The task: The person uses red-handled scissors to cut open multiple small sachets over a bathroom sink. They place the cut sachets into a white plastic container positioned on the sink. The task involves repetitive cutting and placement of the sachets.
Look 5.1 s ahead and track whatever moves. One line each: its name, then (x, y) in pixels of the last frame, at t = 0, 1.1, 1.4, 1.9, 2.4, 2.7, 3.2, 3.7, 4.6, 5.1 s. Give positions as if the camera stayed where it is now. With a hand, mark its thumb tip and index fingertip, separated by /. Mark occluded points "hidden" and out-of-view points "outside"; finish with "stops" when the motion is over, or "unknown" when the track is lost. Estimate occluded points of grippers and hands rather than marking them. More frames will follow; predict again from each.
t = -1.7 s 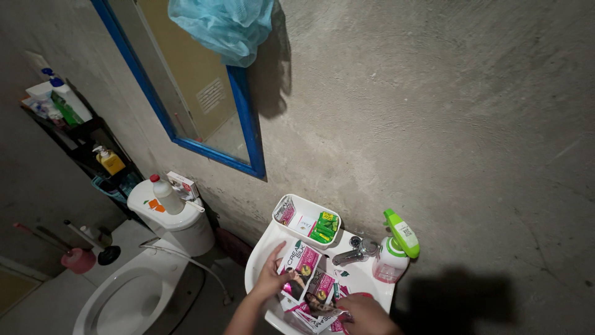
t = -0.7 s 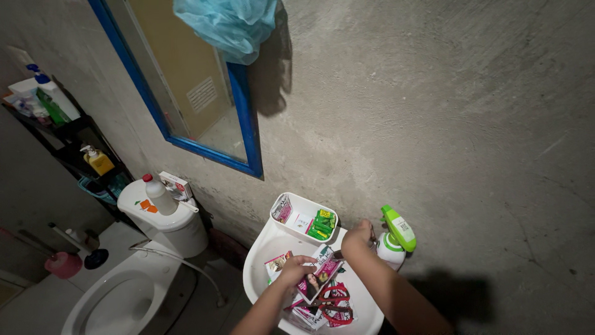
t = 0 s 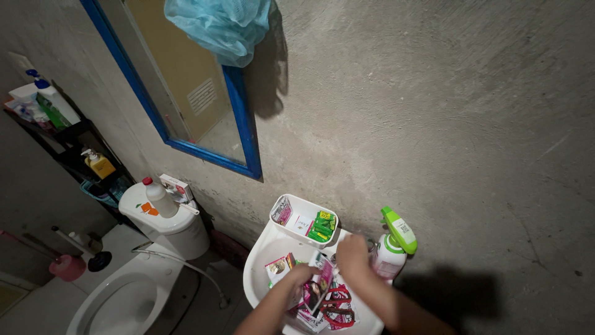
strip of pink and white sachets: (318, 283) (330, 294) (329, 292) (328, 297) (330, 298) (329, 301) (326, 300) stops
left hand: (322, 270)/(321, 272) (327, 255)/(327, 265) (322, 259)/(326, 267) (322, 261)/(322, 273) (326, 268)/(330, 256) (326, 279)/(318, 243) (327, 284)/(320, 249) (325, 280)/(320, 248) (326, 273)/(331, 262) (328, 270)/(329, 264)
right hand: (344, 251)/(346, 252) (333, 273)/(331, 271) (326, 277)/(341, 257) (326, 274)/(327, 262) stops

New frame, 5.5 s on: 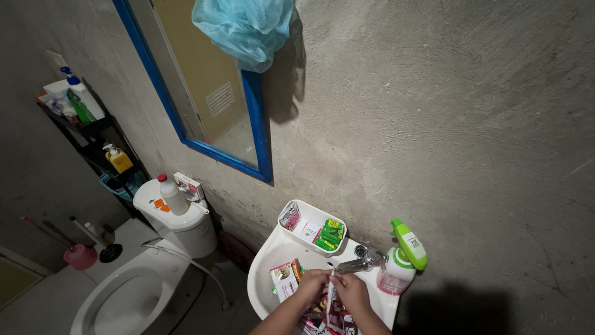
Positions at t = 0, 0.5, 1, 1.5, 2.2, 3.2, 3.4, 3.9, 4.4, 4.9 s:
left hand: (331, 277)/(339, 274) (337, 286)/(334, 272) (330, 279)/(336, 273) (330, 279)/(335, 280) (329, 271)/(325, 286) (330, 275)/(327, 278) stops

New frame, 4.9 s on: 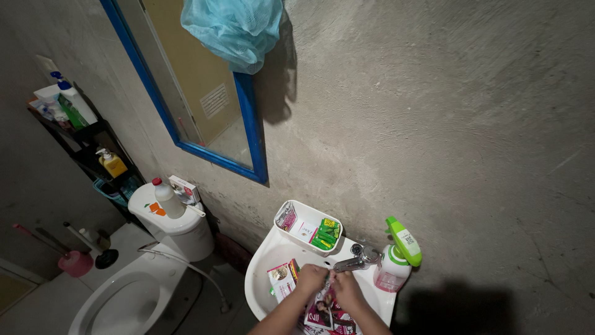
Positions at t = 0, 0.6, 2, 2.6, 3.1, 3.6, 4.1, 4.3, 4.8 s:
strip of pink and white sachets: (323, 306) (321, 306) (320, 309) (319, 309) (317, 290) (327, 290) (336, 297) (331, 296) (303, 285)
left hand: (328, 268)/(327, 279) (325, 272)/(321, 283) (326, 274)/(324, 282) (324, 273)/(329, 274) (311, 258)/(313, 263) (328, 265)/(327, 264) (337, 292)/(334, 287) (321, 302)/(327, 285) (303, 287)/(296, 256)
right hand: (332, 276)/(331, 272) (329, 274)/(332, 270) (329, 278)/(332, 276) (328, 280)/(330, 276) (326, 295)/(328, 284) (333, 277)/(332, 276) (352, 261)/(353, 251) (355, 258)/(359, 247) (357, 253)/(360, 251)

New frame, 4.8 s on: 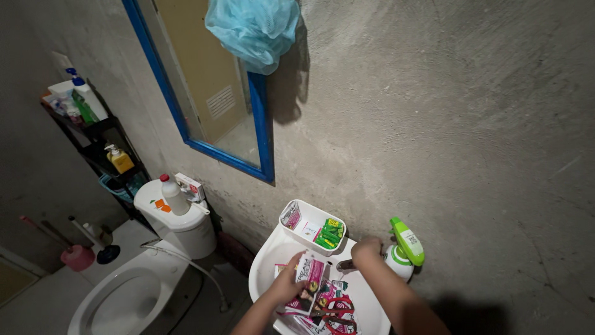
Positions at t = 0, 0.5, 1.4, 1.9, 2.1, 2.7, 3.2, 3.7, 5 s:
red-handled scissors: (336, 315) (336, 315) (349, 321) (363, 308) (364, 308) (363, 309) (362, 309) (359, 307) (357, 306)
strip of pink and white sachets: (308, 282) (298, 279) (304, 275) (316, 278) (318, 279) (322, 283) (323, 282) (325, 283) (323, 289)
left hand: (307, 284)/(302, 253) (299, 270)/(302, 262) (301, 277)/(303, 251) (314, 281)/(318, 252) (316, 280)/(321, 252) (318, 283)/(327, 254) (316, 286)/(328, 254) (322, 289)/(333, 255) (315, 281)/(329, 260)
right hand: (361, 254)/(364, 252) (352, 288)/(351, 285) outside/(356, 323) (365, 325)/(362, 319) (363, 324)/(360, 320) (363, 321)/(364, 321) (361, 322)/(366, 324) (353, 314)/(356, 319) (351, 307)/(354, 316)

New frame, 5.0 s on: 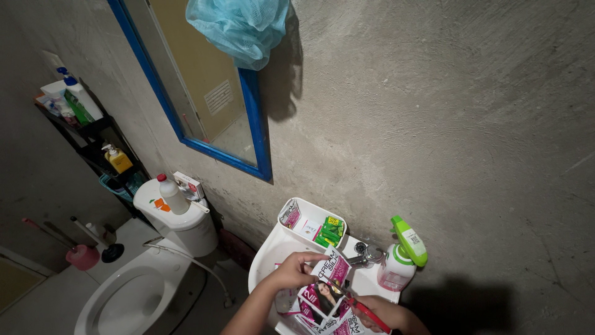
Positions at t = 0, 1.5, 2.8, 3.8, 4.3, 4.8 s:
red-handled scissors: (358, 306) (357, 309) hidden (338, 316) hidden hidden
strip of pink and white sachets: (324, 288) (322, 295) (323, 315) (319, 307) stops
cut pink sachet piece: hidden hidden (329, 287) (319, 256) (304, 214) (301, 217)
left hand: (315, 282)/(329, 259) (315, 289)/(332, 263) (321, 277)/(325, 244) (321, 251)/(306, 235) (305, 206)/(298, 204) (298, 209)/(296, 203)
right hand: (352, 307)/(356, 315) (353, 312)/(356, 319) (349, 277)/(337, 270) (336, 283)/(338, 264) (325, 294)/(322, 280) (325, 298)/(321, 289)

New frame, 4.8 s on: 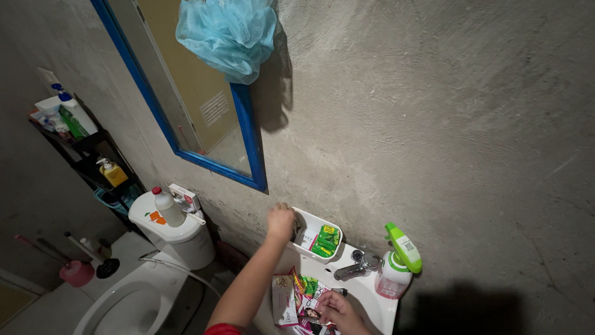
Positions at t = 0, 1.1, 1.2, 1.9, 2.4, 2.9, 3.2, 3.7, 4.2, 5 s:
red-handled scissors: hidden (349, 322) (351, 321) (354, 311) (357, 310) (349, 324) (358, 325) (355, 326) (346, 329) (346, 329)
strip of pink and white sachets: (311, 318) (324, 320) (324, 318) (323, 319) (320, 309) (304, 295) (305, 292) (303, 285) (316, 302) (332, 298)
left hand: (292, 219)/(290, 212) (311, 306)/(307, 300) (312, 305)/(309, 299) (312, 308)/(309, 300) (317, 297)/(310, 297) (296, 294)/(300, 278) (297, 297)/(300, 274) (299, 289)/(299, 265) (310, 297)/(315, 286) (334, 287)/(333, 280)
right hand: (320, 308)/(317, 299) outside/(351, 324) outside/(355, 324) (347, 330)/(353, 309) (356, 325)/(351, 305) outside/(341, 319) outside/(346, 320) outside/(343, 322) (350, 295)/(353, 293) (353, 258)/(355, 254)

